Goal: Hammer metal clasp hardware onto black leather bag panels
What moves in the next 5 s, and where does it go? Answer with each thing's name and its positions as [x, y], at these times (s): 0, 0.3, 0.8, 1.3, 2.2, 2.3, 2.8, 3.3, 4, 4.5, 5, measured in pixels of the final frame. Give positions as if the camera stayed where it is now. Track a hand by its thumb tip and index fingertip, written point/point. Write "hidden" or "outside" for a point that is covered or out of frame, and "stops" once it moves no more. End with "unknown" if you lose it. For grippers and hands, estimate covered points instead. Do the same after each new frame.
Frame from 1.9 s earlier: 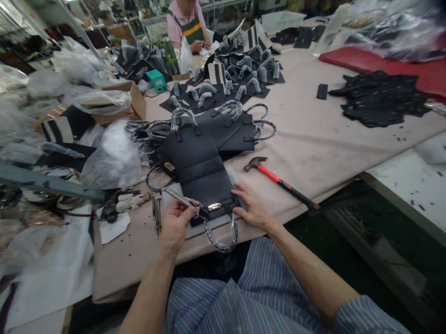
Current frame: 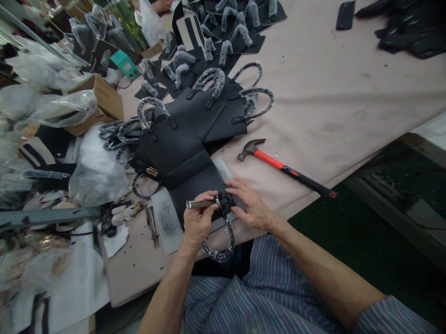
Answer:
claw hammer with red and black handle: [284, 168] [284, 168] [284, 168] [284, 168] [284, 168] [284, 168] [284, 168] [284, 168] [285, 192] [323, 207] [338, 220]
flat steel pronged punch: [202, 203] [204, 206] [206, 207] [206, 208] [207, 216] [207, 216] [209, 212] [212, 203] [219, 201] stops
left hand: [216, 204]/[214, 202] [217, 206]/[215, 203] [218, 207]/[216, 204] [218, 206]/[215, 203] [218, 211]/[217, 208] [218, 210]/[217, 208] [219, 208]/[219, 207] [218, 207]/[220, 205] [219, 208]/[224, 205] stops
right hand: [233, 208]/[225, 192] [234, 208]/[224, 193] [234, 208]/[225, 193] [234, 208]/[225, 193] [234, 207]/[225, 194] [233, 207]/[225, 194] [233, 208]/[225, 195] [246, 193]/[241, 179] [271, 190]/[277, 197] [292, 241]/[314, 244] [312, 240]/[326, 244]

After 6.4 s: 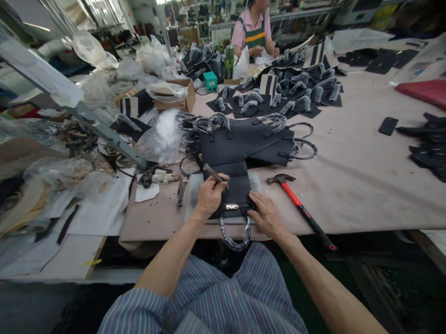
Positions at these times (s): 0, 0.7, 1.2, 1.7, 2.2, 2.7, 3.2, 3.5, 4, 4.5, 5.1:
claw hammer with red and black handle: [299, 205] [299, 205] [299, 205] [299, 205] [299, 205] [299, 205] [299, 205] [293, 208] [257, 206] [297, 174] [281, 200]
flat steel pronged punch: [215, 174] [197, 205] [199, 204] [201, 209] [203, 205] [210, 200] stops
left hand: [224, 183]/[226, 180] [207, 208]/[209, 205] [209, 207]/[210, 205] [209, 210]/[210, 207] [211, 208]/[212, 206] [213, 206]/[215, 205] [213, 208]/[217, 205] [213, 208]/[216, 208] stops
right hand: [251, 210]/[248, 194] [229, 212]/[225, 199] [229, 212]/[225, 198] [229, 212]/[225, 198] [229, 211]/[225, 198] [229, 212]/[225, 198] [299, 208]/[305, 208] [286, 211]/[290, 212] [252, 210]/[267, 218] [278, 191]/[279, 206] [273, 204]/[280, 215]

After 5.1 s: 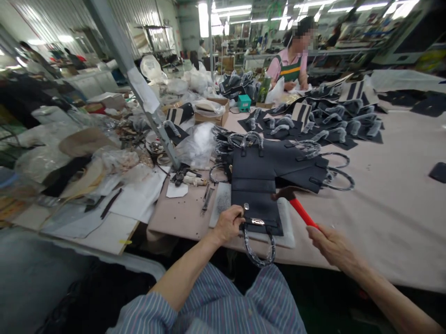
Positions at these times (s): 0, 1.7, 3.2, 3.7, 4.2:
claw hammer with red and black handle: [314, 225] [329, 234] stops
flat steel pronged punch: [245, 210] [194, 191] [195, 198] stops
left hand: [241, 219]/[243, 220] [199, 202]/[197, 198] [232, 215]/[241, 220] [236, 218]/[244, 219] [235, 221]/[245, 221]
right hand: [305, 227]/[310, 240] [255, 234]/[255, 227] [274, 226]/[270, 232] [280, 233]/[269, 229] [273, 235]/[267, 224]

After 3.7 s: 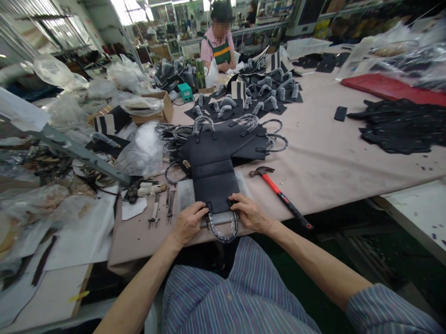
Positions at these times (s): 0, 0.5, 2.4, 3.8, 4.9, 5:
flat steel punch with white tip: [171, 205] [171, 205] [168, 204] [202, 201] [213, 201] [213, 200]
left hand: [200, 213]/[209, 211] [200, 216]/[209, 212] [174, 209]/[168, 212] [211, 205]/[212, 202] [215, 206]/[218, 204] [215, 206]/[217, 204]
right hand: [241, 210]/[230, 210] [235, 215]/[228, 207] [233, 207]/[228, 200] [231, 207]/[229, 199] [274, 194]/[277, 189] [277, 195]/[280, 193]

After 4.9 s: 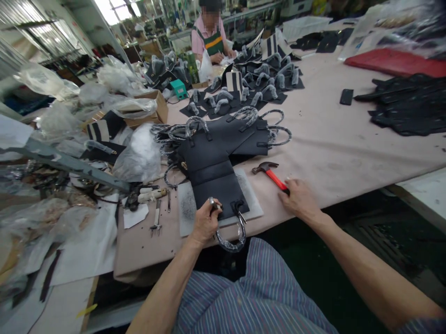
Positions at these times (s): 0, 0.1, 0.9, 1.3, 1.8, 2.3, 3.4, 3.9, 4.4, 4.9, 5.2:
claw hammer with red and black handle: [287, 190] [286, 192] [257, 199] [275, 187] [283, 187] [286, 192] [286, 192] [286, 192] [286, 192] [285, 200] [302, 173]
flat steel punch with white tip: [215, 204] [215, 203] [218, 202] [217, 200] [217, 199] [213, 201] [208, 203] [210, 203] [219, 197] [221, 195] [222, 195]
right hand: [279, 191]/[282, 185] [283, 192]/[286, 189] [251, 205]/[269, 211] [263, 196]/[276, 205] [278, 189]/[283, 200] [243, 199]/[233, 195] [244, 201]/[233, 195] [245, 201]/[234, 195] [251, 198]/[242, 190] [280, 204]/[283, 203] [285, 183]/[286, 193]

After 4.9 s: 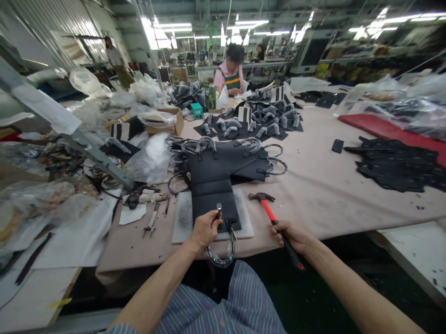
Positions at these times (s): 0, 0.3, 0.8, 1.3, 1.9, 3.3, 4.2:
claw hammer with red and black handle: [276, 225] [291, 201] [262, 225] [278, 216] [275, 221] stops
flat steel punch with white tip: [219, 210] [220, 209] [222, 215] [220, 210] [216, 211] [171, 217] [171, 217]
left hand: [219, 221]/[222, 219] [219, 221]/[222, 220] [219, 221]/[222, 219] [219, 221]/[221, 220] [219, 220]/[221, 219] [197, 224]/[201, 223] [165, 206]/[166, 205]
right hand: [270, 228]/[273, 228] [276, 206]/[276, 215] [261, 219]/[275, 231] [271, 219]/[282, 231] [232, 219]/[226, 214] [230, 223]/[228, 227] [230, 224]/[225, 224]

